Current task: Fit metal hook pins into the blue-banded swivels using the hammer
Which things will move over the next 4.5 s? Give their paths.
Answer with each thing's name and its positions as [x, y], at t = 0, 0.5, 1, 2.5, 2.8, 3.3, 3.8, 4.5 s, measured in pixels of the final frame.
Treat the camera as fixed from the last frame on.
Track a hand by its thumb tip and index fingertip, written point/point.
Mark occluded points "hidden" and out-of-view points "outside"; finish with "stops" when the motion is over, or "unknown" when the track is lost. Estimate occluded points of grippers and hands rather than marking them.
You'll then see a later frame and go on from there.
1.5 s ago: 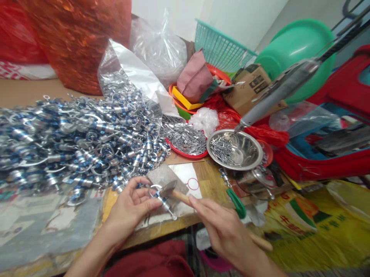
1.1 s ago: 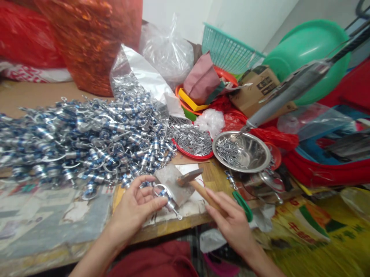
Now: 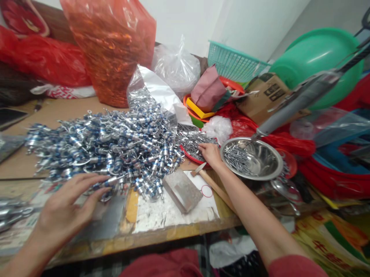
blue-banded metal swivel: [111, 182] [186, 192] [182, 189] [179, 195] [181, 198] [179, 204] stops
left hand: [109, 187]/[112, 179] [184, 193]/[183, 191] [179, 191]/[179, 184] [180, 196]/[173, 181] [182, 194]/[171, 175] [181, 198]/[172, 177] stops
right hand: [199, 147]/[197, 148] [197, 152]/[197, 149] [189, 169]/[186, 161] [184, 203]/[180, 196] [199, 159]/[195, 158] [205, 149]/[201, 149] [187, 197]/[180, 199] [185, 202]/[175, 201]

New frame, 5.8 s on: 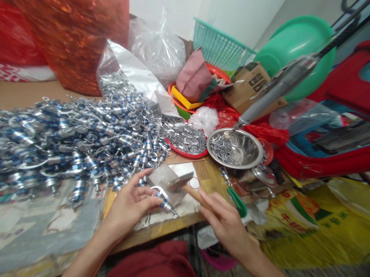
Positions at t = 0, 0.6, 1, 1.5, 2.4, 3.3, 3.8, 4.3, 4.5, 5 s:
wooden-handled hammer: [203, 202] [202, 186] stops
blue-banded metal swivel: [164, 202] [170, 196] [169, 195] [164, 192] [167, 196] [162, 199] stops
left hand: [163, 197]/[154, 174] [165, 193]/[169, 193] [164, 195]/[166, 185] [162, 195]/[162, 177] [165, 199]/[165, 188] [160, 195]/[151, 172] [160, 196]/[153, 174] stops
right hand: [204, 205]/[197, 187] [189, 150]/[186, 145] [195, 145]/[191, 144] [167, 189]/[164, 195] [175, 201]/[167, 198] [195, 145]/[189, 140] [169, 188]/[160, 191] [175, 204]/[159, 196] [175, 199]/[158, 198] [201, 188]/[198, 182]

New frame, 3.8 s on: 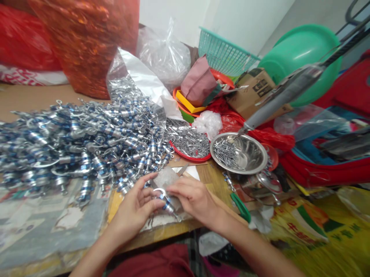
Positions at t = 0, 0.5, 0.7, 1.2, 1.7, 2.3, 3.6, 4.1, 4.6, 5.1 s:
wooden-handled hammer: [215, 199] [215, 199] [215, 199] [205, 189] [206, 216] [217, 200] stops
blue-banded metal swivel: [166, 202] [166, 204] [167, 204] [166, 203] [167, 204] [170, 201] [171, 199] [173, 199] [170, 198] [170, 207]
left hand: [165, 198]/[158, 177] [166, 198]/[158, 176] [167, 198]/[158, 177] [166, 198]/[158, 177] [167, 199]/[155, 174] [167, 199]/[167, 201] [170, 198]/[170, 185] [169, 196]/[170, 200] [171, 205]/[168, 188] [173, 204]/[165, 181]
right hand: [174, 191]/[165, 193] [179, 207]/[164, 199] [179, 202]/[163, 200] [205, 193]/[202, 186] [214, 221]/[199, 204] [194, 152]/[192, 148] [178, 195]/[170, 188] [183, 209]/[173, 208] [175, 205]/[172, 201] [192, 151]/[188, 148]

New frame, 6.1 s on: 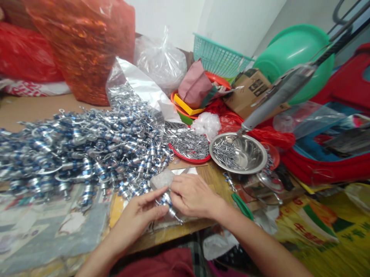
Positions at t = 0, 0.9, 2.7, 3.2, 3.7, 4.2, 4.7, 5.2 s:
wooden-handled hammer: [214, 200] [214, 200] [200, 179] [207, 188] stops
blue-banded metal swivel: hidden hidden [87, 196] [84, 198] [108, 202] [165, 193] [166, 197] [167, 199]
left hand: [169, 207]/[170, 189] [168, 207]/[170, 197] unknown
right hand: [173, 194]/[175, 196] [179, 208]/[175, 212] [201, 183]/[199, 171] [188, 151]/[188, 147] [193, 148]/[191, 148] [172, 190]/[164, 195] [176, 208]/[164, 205] [173, 204]/[164, 199]

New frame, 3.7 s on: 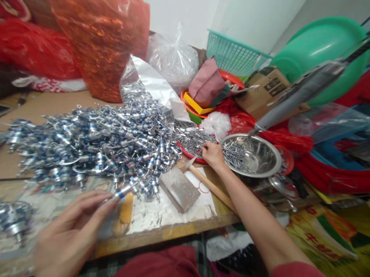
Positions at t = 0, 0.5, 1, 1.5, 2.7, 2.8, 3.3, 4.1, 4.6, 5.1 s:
blue-banded metal swivel: [120, 195] [175, 190] [176, 194] [177, 197] [174, 206] [174, 206] [176, 204] stops
left hand: [112, 201]/[110, 198] [171, 191]/[173, 183] [170, 190]/[171, 188] [175, 195]/[173, 186] [170, 201]/[163, 173] [174, 207]/[161, 173] [178, 197]/[167, 168] [175, 198]/[164, 169] stops
right hand: [202, 147]/[200, 148] [183, 188]/[174, 192] [186, 206]/[175, 202] [183, 202]/[175, 197] [181, 216]/[174, 208] [179, 217]/[174, 209] [200, 153]/[196, 154] [178, 193]/[172, 196] [187, 198]/[177, 195] [175, 195]/[170, 196]

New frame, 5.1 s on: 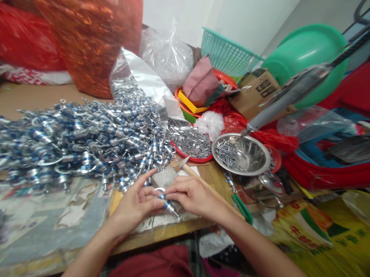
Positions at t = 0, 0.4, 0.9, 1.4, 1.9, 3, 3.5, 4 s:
wooden-handled hammer: [211, 190] [211, 190] [211, 190] [211, 190] [203, 182] [221, 200] [204, 188] [204, 188]
blue-banded metal swivel: [167, 203] [167, 203] [169, 204] [167, 204] [169, 203] [169, 204] [172, 198] [172, 197]
left hand: [167, 200]/[158, 170] [167, 200]/[157, 171] [167, 201]/[157, 171] [168, 201]/[157, 171] [167, 201]/[157, 171] [169, 200]/[156, 171] [167, 195]/[170, 195] [166, 197]/[171, 192]
right hand: [168, 196]/[162, 197] [162, 194]/[158, 190] [189, 198]/[176, 195] [167, 195]/[163, 197] [199, 177]/[198, 169] [225, 213]/[220, 194] [195, 148]/[194, 145] [196, 151]/[192, 151]

